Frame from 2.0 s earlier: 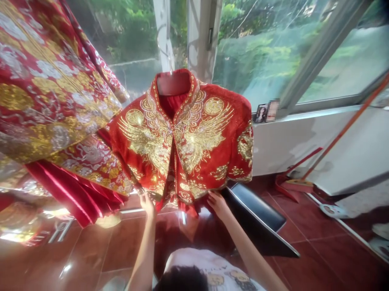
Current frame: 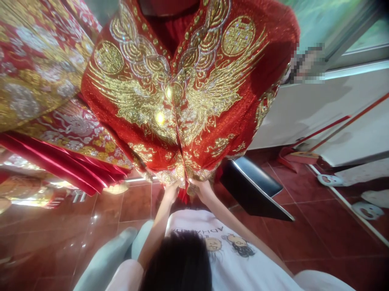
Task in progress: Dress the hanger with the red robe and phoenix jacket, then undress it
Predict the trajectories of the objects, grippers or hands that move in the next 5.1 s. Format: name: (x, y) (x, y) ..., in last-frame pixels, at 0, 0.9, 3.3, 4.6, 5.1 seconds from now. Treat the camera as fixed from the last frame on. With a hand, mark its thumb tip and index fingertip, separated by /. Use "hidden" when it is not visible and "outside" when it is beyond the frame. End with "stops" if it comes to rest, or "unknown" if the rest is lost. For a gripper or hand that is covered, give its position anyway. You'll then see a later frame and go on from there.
left hand: (184, 178)/(178, 171) (182, 180)/(178, 173) (182, 178)/(179, 175) (180, 169)/(179, 171) (182, 192)/(181, 196)
right hand: (189, 179)/(192, 171) (187, 176)/(189, 176) (184, 173)/(188, 180) (172, 72)/(163, 67) unknown

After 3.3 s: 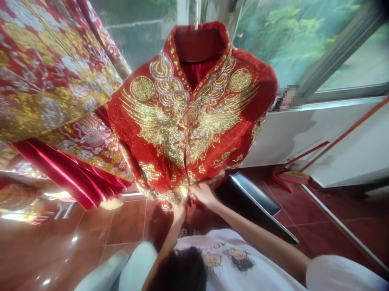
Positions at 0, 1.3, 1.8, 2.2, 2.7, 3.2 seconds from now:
left hand: (186, 193)/(182, 189) (184, 184)/(182, 185) (185, 208)/(183, 212) (196, 197)/(196, 197) (146, 73)/(138, 88) (146, 74)/(132, 92)
right hand: (190, 187)/(194, 195) (191, 98)/(186, 94) unknown

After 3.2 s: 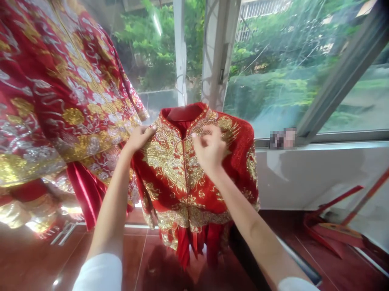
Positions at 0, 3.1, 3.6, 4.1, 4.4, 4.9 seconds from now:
red jacket with gold phoenix embroidery: (185, 170) hidden (263, 269) (252, 262) stops
red pleated robe with gold trim: (191, 244) (191, 182) (186, 176) (186, 176) (189, 180) (185, 184)
left hand: (155, 128)/(146, 137) (143, 153)/(138, 142) (181, 167)/(179, 163) (179, 208)/(179, 216) (176, 178)/(176, 171) (178, 166)/(179, 163)

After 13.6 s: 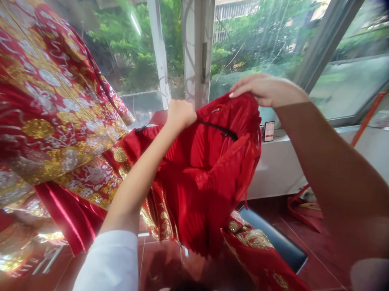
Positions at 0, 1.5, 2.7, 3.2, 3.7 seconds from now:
red pleated robe with gold trim: (191, 178) (181, 188) (182, 184) (191, 183) (192, 185)
dark red hanger with metal hook: (181, 118) (169, 119) stops
left hand: (191, 112)/(188, 113) (141, 126)/(134, 138) (139, 139)/(129, 139) (198, 114)/(191, 120) (197, 113)/(187, 119)
right hand: (231, 95)/(230, 93) (199, 125)/(197, 128) (217, 130)/(223, 127) (238, 121)/(244, 135) (212, 107)/(222, 116)

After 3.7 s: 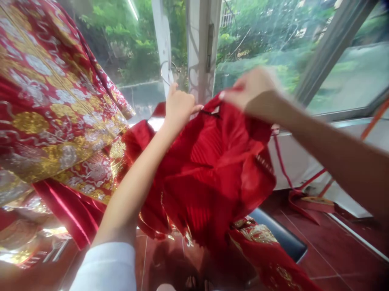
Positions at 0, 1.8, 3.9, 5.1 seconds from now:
red pleated robe with gold trim: (198, 182) (187, 202) (188, 179) (183, 178)
left hand: (203, 104)/(191, 111) (162, 125)/(150, 124) (142, 136)/(133, 131) (177, 177)/(178, 177)
right hand: (221, 96)/(232, 107) (170, 108)/(177, 112) (217, 110)/(223, 120) (200, 192)/(202, 188)

